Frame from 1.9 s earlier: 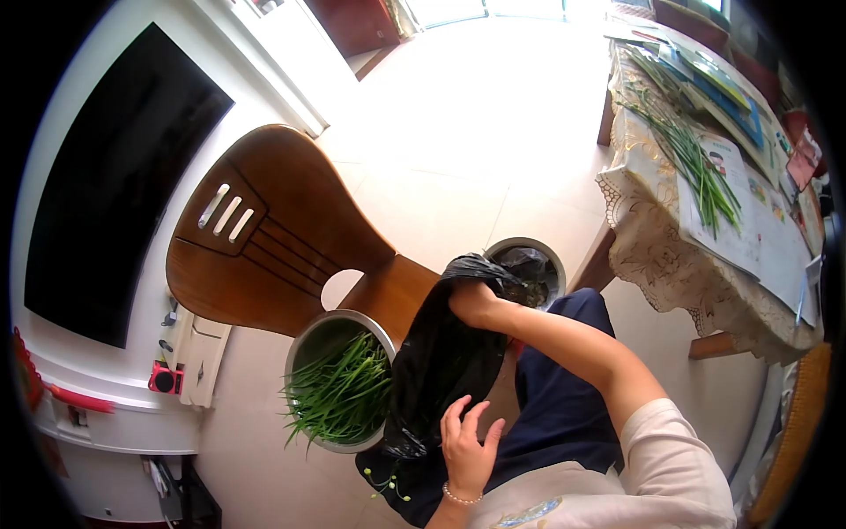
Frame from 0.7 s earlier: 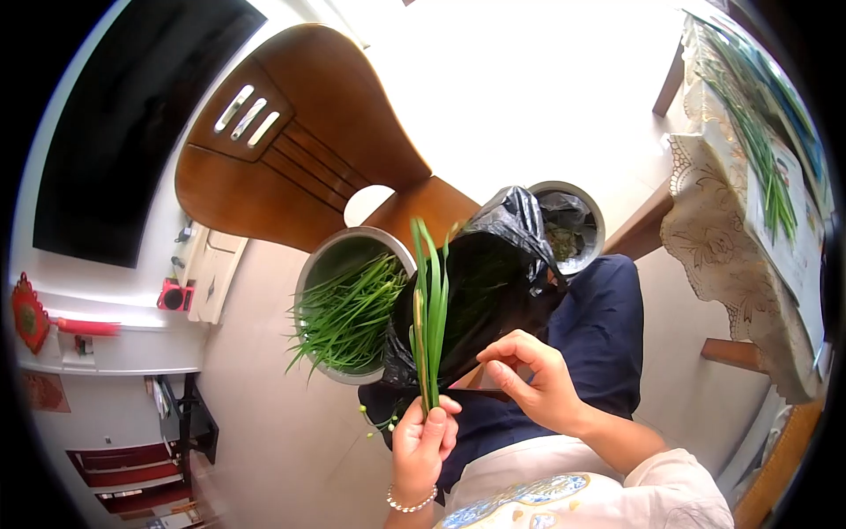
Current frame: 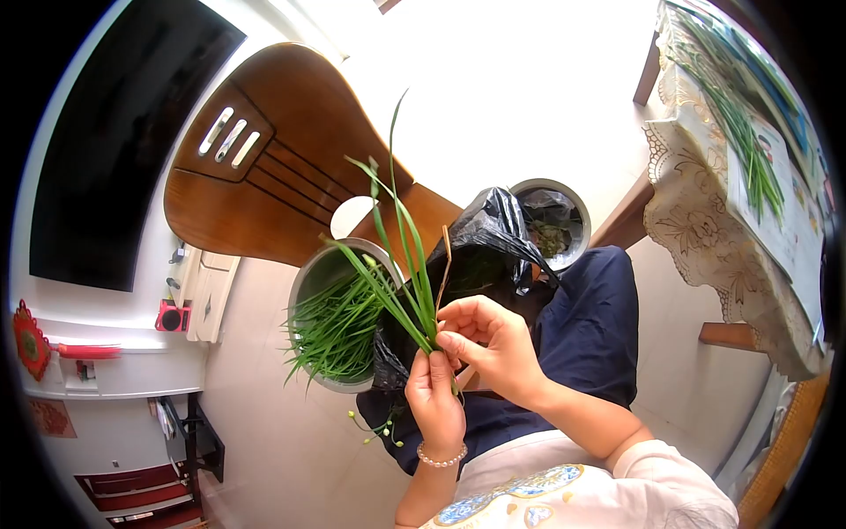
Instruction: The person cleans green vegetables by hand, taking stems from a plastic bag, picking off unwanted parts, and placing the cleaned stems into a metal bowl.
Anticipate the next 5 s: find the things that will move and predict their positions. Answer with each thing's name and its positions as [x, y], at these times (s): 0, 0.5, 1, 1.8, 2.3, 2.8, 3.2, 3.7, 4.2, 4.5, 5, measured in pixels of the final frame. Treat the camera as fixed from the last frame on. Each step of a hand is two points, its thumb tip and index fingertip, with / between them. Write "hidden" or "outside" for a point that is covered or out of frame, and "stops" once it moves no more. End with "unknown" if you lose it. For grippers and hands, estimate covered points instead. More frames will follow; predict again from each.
small bunch of green chives: [415, 298] [375, 298] [377, 301] [370, 299] [386, 311] [404, 310] [411, 308] [405, 311] [404, 309] [414, 316] [414, 317]
withered brown leaf: [446, 267] [567, 241] hidden hidden hidden hidden hidden hidden hidden hidden hidden
left hand: [435, 354]/[443, 330] [417, 337]/[419, 315] [436, 340]/[428, 316] [437, 337]/[419, 321] [425, 334]/[416, 322] [429, 337]/[421, 324] [430, 341]/[421, 329] [428, 346]/[425, 339] stops
right hand: [444, 337]/[445, 316] [584, 216]/[583, 203] [582, 218]/[586, 210] [449, 351]/[449, 346] [451, 340]/[453, 332] [451, 346]/[450, 324] [450, 346]/[446, 336] [445, 345]/[439, 338] [437, 340]/[434, 328] [443, 335]/[461, 278] [440, 335]/[438, 314]

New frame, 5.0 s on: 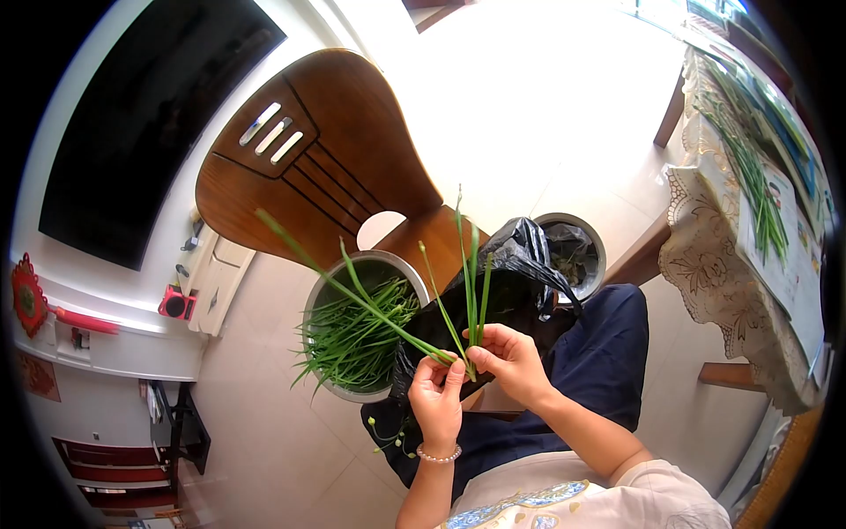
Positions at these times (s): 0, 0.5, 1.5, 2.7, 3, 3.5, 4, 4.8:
black plastic bag: [494, 296] [494, 296] [494, 296] [494, 296] [494, 296] [494, 296] [465, 323] [474, 323]
small bunch of green chives: [447, 331] [439, 332] [444, 309] [357, 330] hidden hidden hidden hidden
thin chive flower stalk: [444, 311] [492, 307] [462, 303] [550, 285] [563, 244] [766, 209] hidden hidden
left hand: [461, 363]/[455, 358] [420, 356]/[417, 354] [476, 369]/[474, 353] [387, 329]/[400, 325] [503, 377]/[516, 371] [476, 371]/[479, 366] [392, 317]/[392, 307] [399, 326]/[406, 315]
right hand: [471, 350]/[469, 331] [497, 320]/[492, 305] [479, 356]/[477, 355] [532, 324]/[532, 323] [573, 303]/[572, 302] [772, 217]/[788, 210] [492, 381]/[474, 357] [509, 395]/[506, 391]

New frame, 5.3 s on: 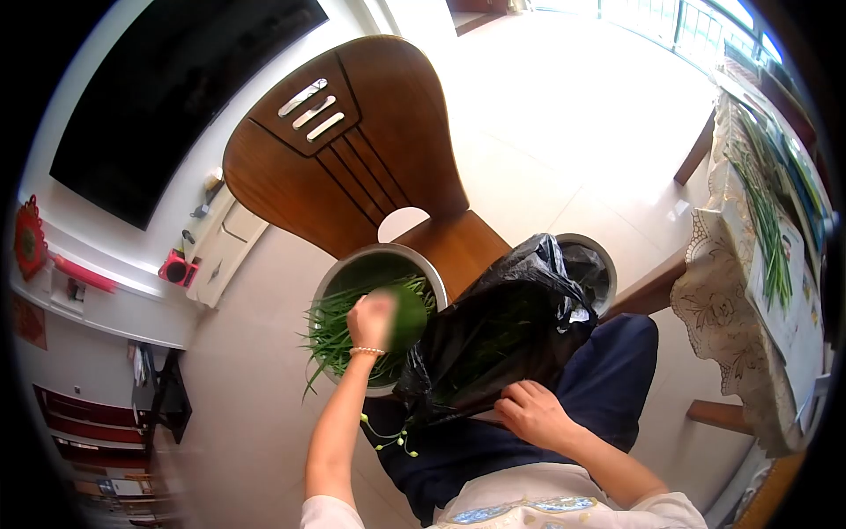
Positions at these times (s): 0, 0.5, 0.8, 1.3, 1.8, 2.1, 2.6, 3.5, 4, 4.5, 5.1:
black plastic bag: [494, 331] [507, 327] [513, 326] [513, 331] [527, 313] stops
thick bunch of green chives: hidden hidden hidden hidden hidden hidden hidden [490, 371] [497, 362] [505, 342] [490, 362]
left hand: [386, 301]/[384, 302] [489, 385]/[470, 360] [462, 368]/[440, 337] [551, 429]/[549, 417] [513, 340]/[517, 336] [513, 349]/[515, 344] [517, 358]/[522, 353] [484, 349]/[501, 346] [485, 354]/[508, 356] [492, 361]/[500, 360] [492, 381]/[503, 374]
right hand: [504, 414]/[505, 406] [523, 368]/[526, 361] [525, 344]/[523, 338] [529, 280]/[529, 273] [514, 302]/[511, 293] [521, 293]/[514, 286] [517, 311]/[516, 307] [493, 397]/[501, 378] [500, 390]/[505, 378] [508, 382]/[515, 377] [511, 338]/[518, 337]

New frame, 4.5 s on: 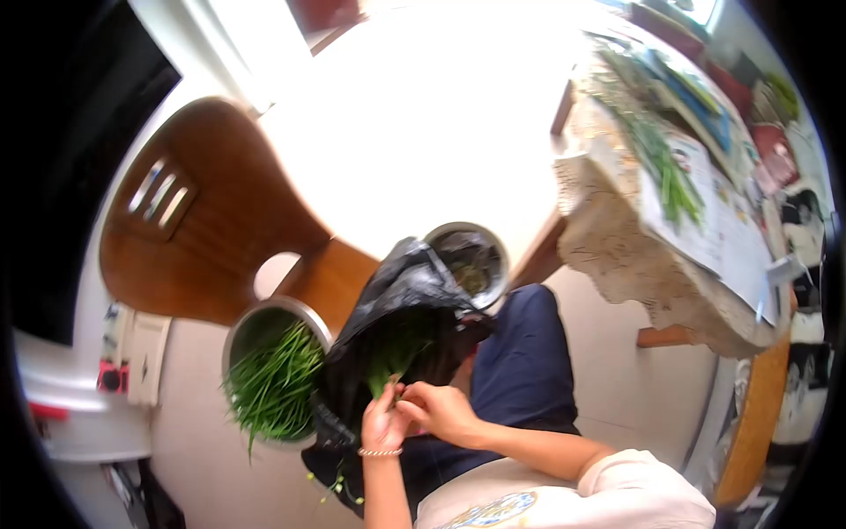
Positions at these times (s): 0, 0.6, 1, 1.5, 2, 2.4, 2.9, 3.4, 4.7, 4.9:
thick bunch of green chives: [390, 364] [379, 388] [359, 384] [324, 397] [325, 387] [328, 384] [331, 381] [329, 381] [293, 371] [293, 370]
left hand: [386, 384]/[394, 381] [388, 406]/[398, 395] [391, 419]/[401, 406] [345, 437]/[362, 421] [340, 422]/[347, 410] [341, 420]/[349, 421] [343, 420]/[341, 414] [339, 419]/[341, 417] [313, 400]/[319, 398] [309, 409]/[315, 413]
right hand: [404, 402]/[411, 394] [398, 357]/[407, 351] [395, 409]/[380, 403] [371, 365]/[364, 344] [362, 403]/[347, 392] [358, 403]/[353, 393] [351, 407]/[353, 397] [359, 404]/[359, 397] [506, 260]/[504, 253] [464, 308]/[460, 304]

